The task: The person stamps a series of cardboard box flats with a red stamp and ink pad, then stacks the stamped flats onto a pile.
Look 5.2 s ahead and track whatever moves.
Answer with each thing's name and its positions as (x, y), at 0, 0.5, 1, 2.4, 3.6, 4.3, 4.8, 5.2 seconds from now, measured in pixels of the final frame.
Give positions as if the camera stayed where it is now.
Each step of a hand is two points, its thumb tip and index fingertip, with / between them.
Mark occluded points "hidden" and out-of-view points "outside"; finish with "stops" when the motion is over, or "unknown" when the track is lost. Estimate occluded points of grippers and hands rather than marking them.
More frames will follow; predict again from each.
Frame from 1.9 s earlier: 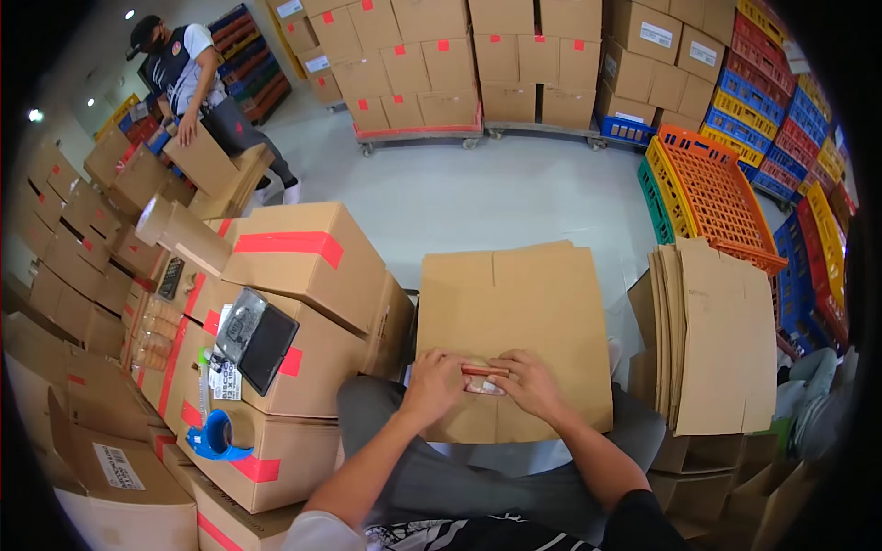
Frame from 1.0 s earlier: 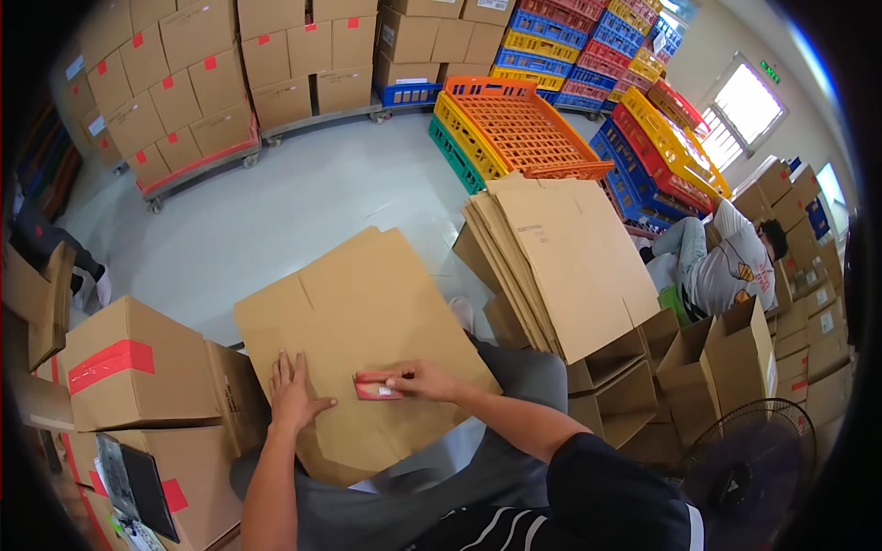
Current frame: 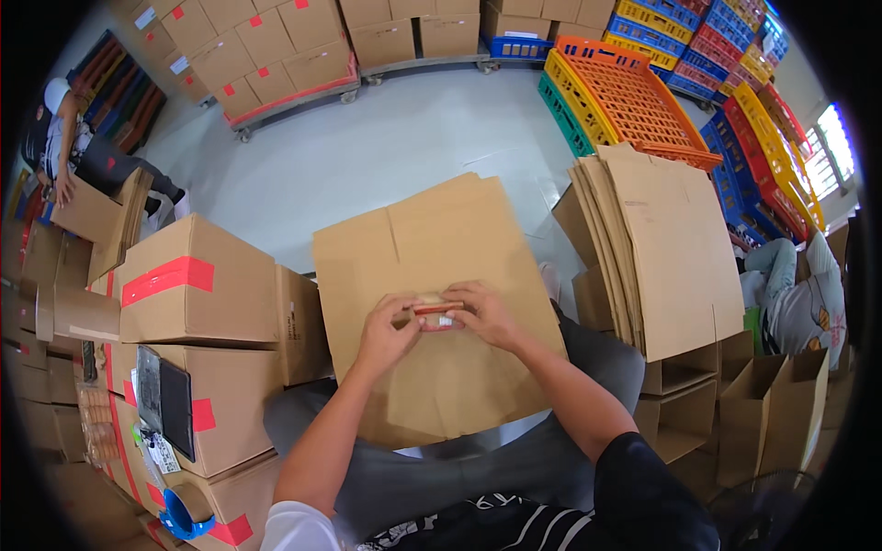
red wooden-handled stamp: (437, 313) (434, 280) (436, 280) (430, 281) (425, 282) stops
left hand: (422, 318)/(417, 301) (419, 290)/(411, 281) (421, 289)/(412, 280) (433, 290)/(426, 268) (422, 288)/(416, 271) (422, 290)/(412, 271) stops
right hand: (450, 313)/(446, 295) (446, 282)/(453, 259) (447, 283)/(455, 258) (454, 280)/(457, 276) (438, 287)/(430, 269) (428, 277)/(426, 268) (437, 283)/(427, 270) (437, 283)/(428, 270)

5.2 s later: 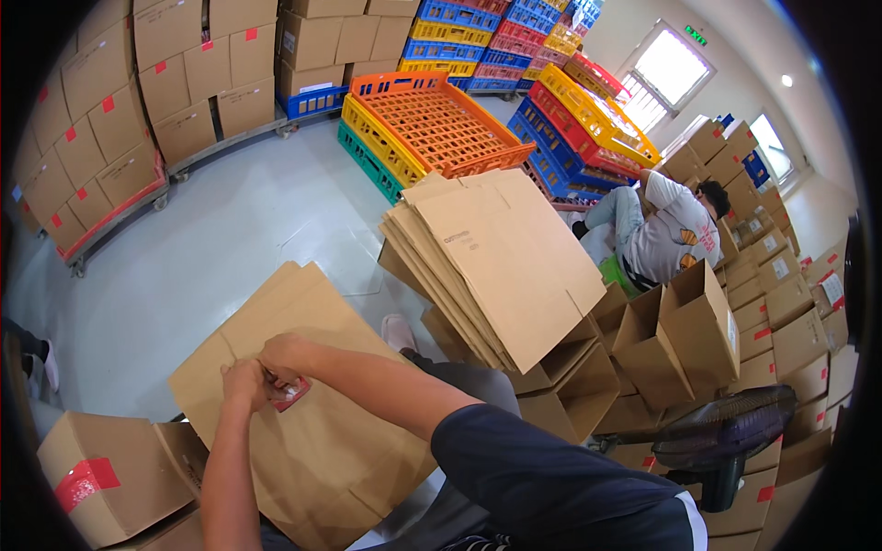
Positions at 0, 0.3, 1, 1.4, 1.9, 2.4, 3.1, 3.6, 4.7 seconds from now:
red wooden-handled stamp: (285, 388) (285, 388) (286, 395) (281, 390) (270, 400) (328, 398) (402, 328) (428, 294) hidden
flattened cardboard box: (305, 405) (305, 405) (305, 405) (305, 405) (305, 405) (305, 405) (309, 407) (301, 387) (359, 267)
left hand: (283, 400)/(266, 384) (283, 397)/(265, 382) (287, 393)/(277, 388) (279, 390)/(267, 383) (276, 403)/(260, 392) (270, 464)/(249, 449) (254, 460)/(236, 466) (246, 453)/(209, 440) (208, 409)/(177, 372)
right hand: (299, 384)/(285, 374) (297, 383)/(286, 374) (295, 386)/(294, 380) (284, 380)/(283, 374) (276, 395)/(276, 390) (343, 402)/(343, 397) (395, 339)/(402, 324) (413, 305)/(420, 291) (361, 329)/(361, 324)

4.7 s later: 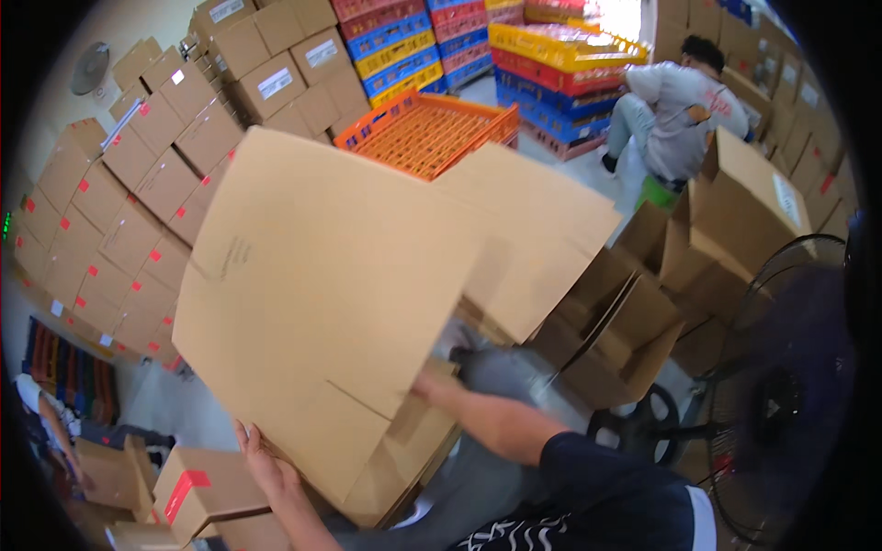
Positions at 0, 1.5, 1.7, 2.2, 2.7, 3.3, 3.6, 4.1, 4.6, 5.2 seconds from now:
red wooden-handled stamp: hidden outside outside outside (256, 462) (340, 416) (328, 394) stops
flattened cardboard box: (324, 303) (485, 235) stops
left hand: (252, 423)/(236, 406) (428, 464)/(419, 454) (429, 460)/(417, 452) (414, 481)/(398, 462) (409, 472)/(397, 462) (337, 419)/(328, 415) (326, 403)/(318, 400) stops
right hand: (384, 345)/(387, 340) (214, 540)/(203, 539) (234, 550)/outside outside (264, 462)/(260, 458) (347, 407)/(337, 398) (335, 392)/(328, 374) stops

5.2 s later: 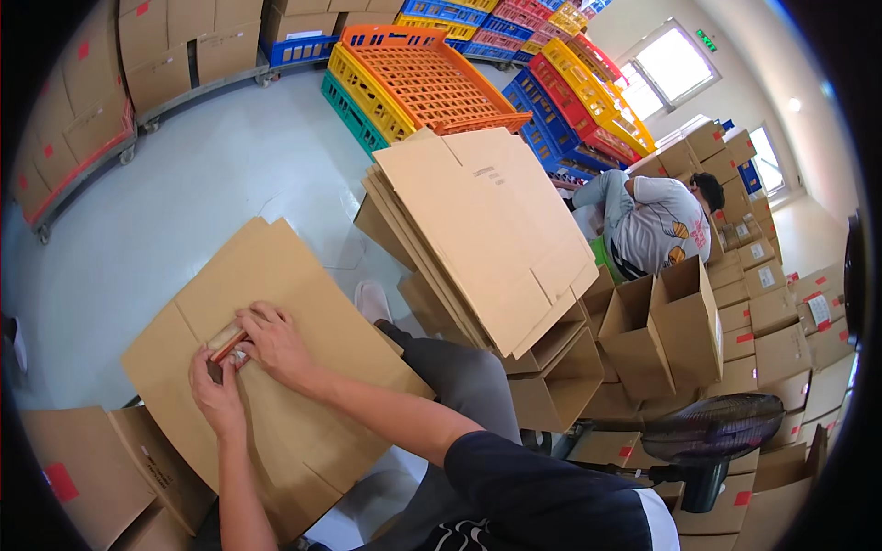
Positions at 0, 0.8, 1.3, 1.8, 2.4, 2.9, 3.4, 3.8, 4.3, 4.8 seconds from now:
red wooden-handled stamp: (229, 344) (230, 347) (255, 337) (249, 332) (256, 323) (177, 453) (194, 447) (170, 450) stops
flattened cardboard box: (269, 375) (269, 375) (269, 375) (269, 375) (269, 375) (263, 368) (269, 370) (256, 364) (249, 358) (410, 184)
left hand: (226, 359)/(208, 347) (225, 352)/(212, 338) (239, 334)/(234, 335) (245, 348)/(231, 330) (245, 333)/(243, 329) (175, 463)/(178, 446) (193, 454)/(196, 443) (168, 457)/(172, 443) (173, 456)/(186, 452) (172, 461)/(187, 464)
right hand: (244, 344)/(240, 320) (230, 323)/(231, 320) (259, 332)/(258, 321) (267, 325)/(259, 308) (263, 322)/(256, 291) (359, 356)/(375, 324) (353, 345)/(371, 320) (418, 301)/(367, 315) (305, 422)/(297, 402) (480, 271)/(481, 245)

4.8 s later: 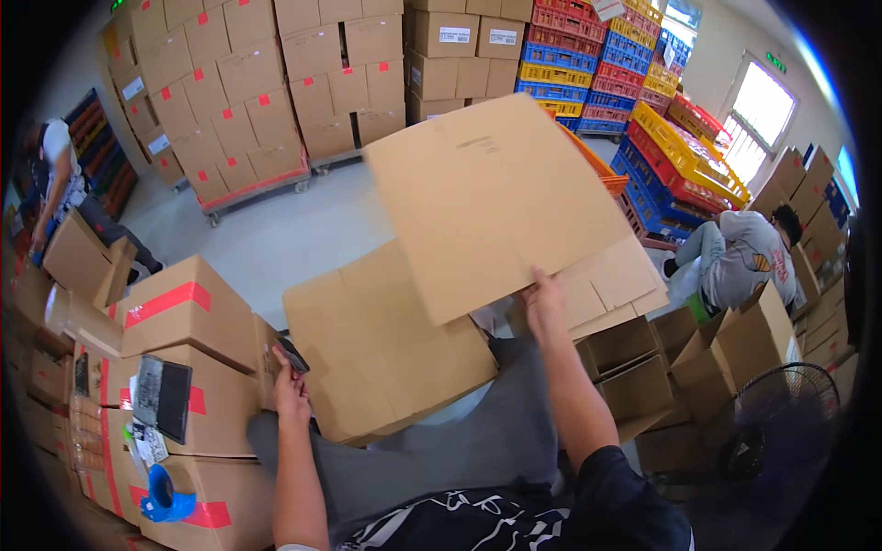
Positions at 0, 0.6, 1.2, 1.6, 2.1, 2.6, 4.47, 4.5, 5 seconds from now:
red wooden-handled stamp: (292, 355) (318, 349) (359, 352) (193, 372) (182, 399) (182, 409) (152, 360) (153, 367) (169, 431)
flattened cardboard box: (489, 204) (556, 245) stops
left hand: (283, 360)/(292, 370) (316, 354)/(321, 354) (341, 349)/(334, 345) (308, 339)/(317, 344) (302, 329)/(319, 343) (306, 326)/(322, 332) (306, 326)/(322, 328) (307, 326)/(322, 328) (304, 334)/(314, 341)
right hand: (536, 264)/(542, 251) (595, 272)/(613, 254) (368, 342)/(360, 337) (199, 355)/(190, 348) (180, 384)/(170, 384) (179, 387)/(166, 392) (160, 361)/(142, 351) (162, 365)/(143, 357) (174, 418)/(156, 416)

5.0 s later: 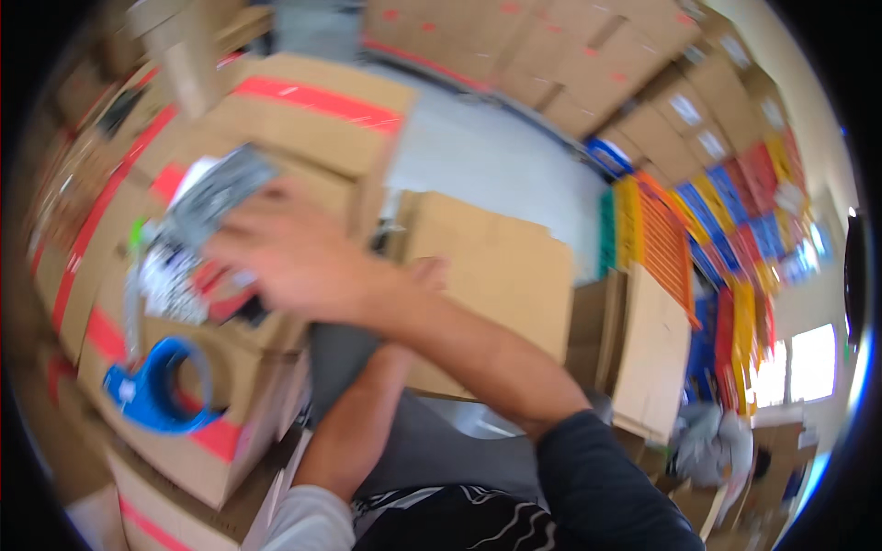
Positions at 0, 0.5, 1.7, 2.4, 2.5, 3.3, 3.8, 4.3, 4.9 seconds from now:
red wooden-handled stamp: (225, 287) (242, 263) (496, 283) (495, 273) (497, 274) (495, 274) (482, 266) (475, 266) (484, 266)
left hand: (439, 258)/(441, 271) (416, 252)/(421, 259) (488, 278)/(483, 267) (484, 272)/(479, 262) (485, 272)/(481, 262) (481, 272)/(478, 262) (477, 267)/(483, 247) (478, 268)/(480, 257) (483, 266)/(485, 259)
right hand: (245, 270)/(219, 254) (270, 254)/(247, 241) (505, 289)/(512, 274) (503, 279)/(515, 267) (504, 279)/(516, 267) (503, 279)/(515, 266) (496, 275)/(498, 271) (481, 267)/(481, 267) (491, 270)/(488, 264)

